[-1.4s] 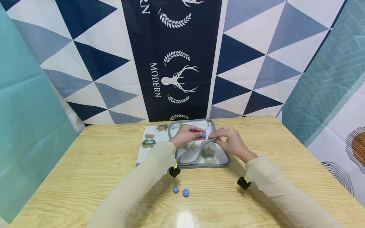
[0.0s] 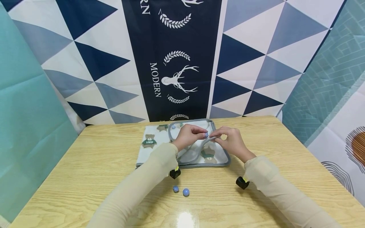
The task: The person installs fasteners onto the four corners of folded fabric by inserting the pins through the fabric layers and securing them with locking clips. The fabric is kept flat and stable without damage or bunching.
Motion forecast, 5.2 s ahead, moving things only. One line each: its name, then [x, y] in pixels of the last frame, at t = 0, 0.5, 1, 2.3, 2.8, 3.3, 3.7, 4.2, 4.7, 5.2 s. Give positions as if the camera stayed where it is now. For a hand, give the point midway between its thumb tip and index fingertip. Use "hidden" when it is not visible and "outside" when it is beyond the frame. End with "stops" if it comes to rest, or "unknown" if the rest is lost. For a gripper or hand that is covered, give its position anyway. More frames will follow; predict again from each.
small clear-headed fastener pin: hidden hidden hidden [250, 182] [250, 182] [250, 182] [249, 184] [248, 183] [245, 168] [236, 155]
left hand: [213, 134] [214, 139] [210, 137] [176, 130] [212, 135] [227, 165] [223, 163] [223, 157] [219, 147] [216, 141]
right hand: [217, 138] [219, 137] [222, 135] [238, 153] [245, 159] [252, 173] [255, 183] [255, 182] [252, 167] [244, 156]

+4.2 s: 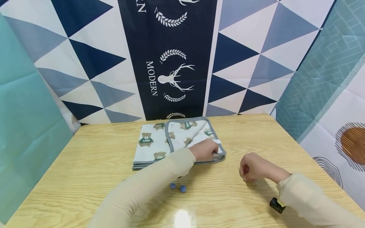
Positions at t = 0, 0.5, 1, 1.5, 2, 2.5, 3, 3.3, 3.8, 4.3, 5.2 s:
small clear-headed fastener pin: [244, 179] [240, 165] [232, 152] [219, 144] [209, 138] [207, 136] [207, 136] [207, 136] hidden hidden hidden
left hand: [219, 154] [216, 144] [212, 139] [208, 135] [206, 133] [206, 132] [208, 132] [208, 132] [208, 131] [209, 132] [199, 172]
right hand: [250, 177] [247, 164] [240, 153] [227, 146] [217, 140] [215, 138] [214, 136] [214, 135] [214, 129] [212, 131] [216, 135]

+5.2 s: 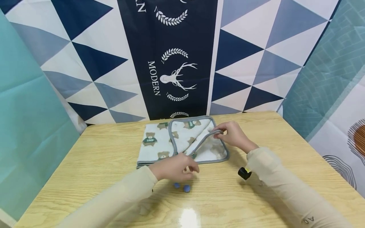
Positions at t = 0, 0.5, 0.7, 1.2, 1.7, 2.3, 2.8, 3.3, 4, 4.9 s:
round blue locking clip: [187, 189] [187, 188] [188, 188] [192, 154] [202, 129] [207, 128] [207, 129] [207, 129] [208, 129] [210, 132]
left hand: [202, 172] [193, 190] [194, 190] [198, 155] [207, 129] [213, 127] [212, 128] [212, 128] [213, 128] [215, 131]

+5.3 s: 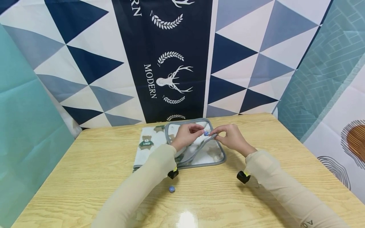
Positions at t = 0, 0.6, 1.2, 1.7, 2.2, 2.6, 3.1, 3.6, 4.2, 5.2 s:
white bear-print fabric with gray trim: [179, 147] [179, 146] [180, 145] [180, 146] [178, 146] [177, 146] [176, 146] [176, 145] [173, 142] [170, 142]
small clear-headed fastener pin: hidden hidden hidden [257, 184] [257, 184] [256, 186] [254, 186] [240, 173] [216, 145] [205, 136]
left hand: [211, 131] [211, 138] [181, 123] [175, 128] [200, 132] [222, 158] [221, 164] [223, 152] [212, 132] [209, 129]
right hand: [217, 136] [219, 136] [231, 147] [236, 153] [253, 176] [265, 191] [264, 191] [249, 172] [224, 147] [212, 136]

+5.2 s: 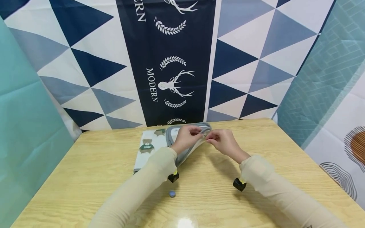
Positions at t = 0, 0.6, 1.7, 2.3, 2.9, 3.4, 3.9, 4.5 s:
round blue locking clip: [172, 194] [172, 194] [173, 192] [182, 173] [196, 138] [199, 135] stops
left hand: [210, 133] [213, 134] [181, 193] [190, 175] [203, 138] [207, 135] stops

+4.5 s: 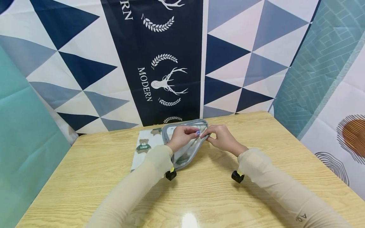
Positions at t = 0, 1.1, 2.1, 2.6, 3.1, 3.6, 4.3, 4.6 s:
round blue locking clip: [198, 133] [197, 133] [197, 134] [200, 136] [201, 138] [208, 147] [210, 154] [209, 155]
left hand: [205, 132] [204, 132] [204, 133] [206, 135] [168, 145] [146, 165] stops
right hand: [209, 138] [209, 139] [209, 139] [210, 139] [212, 141] [220, 148] [224, 154] [207, 141]

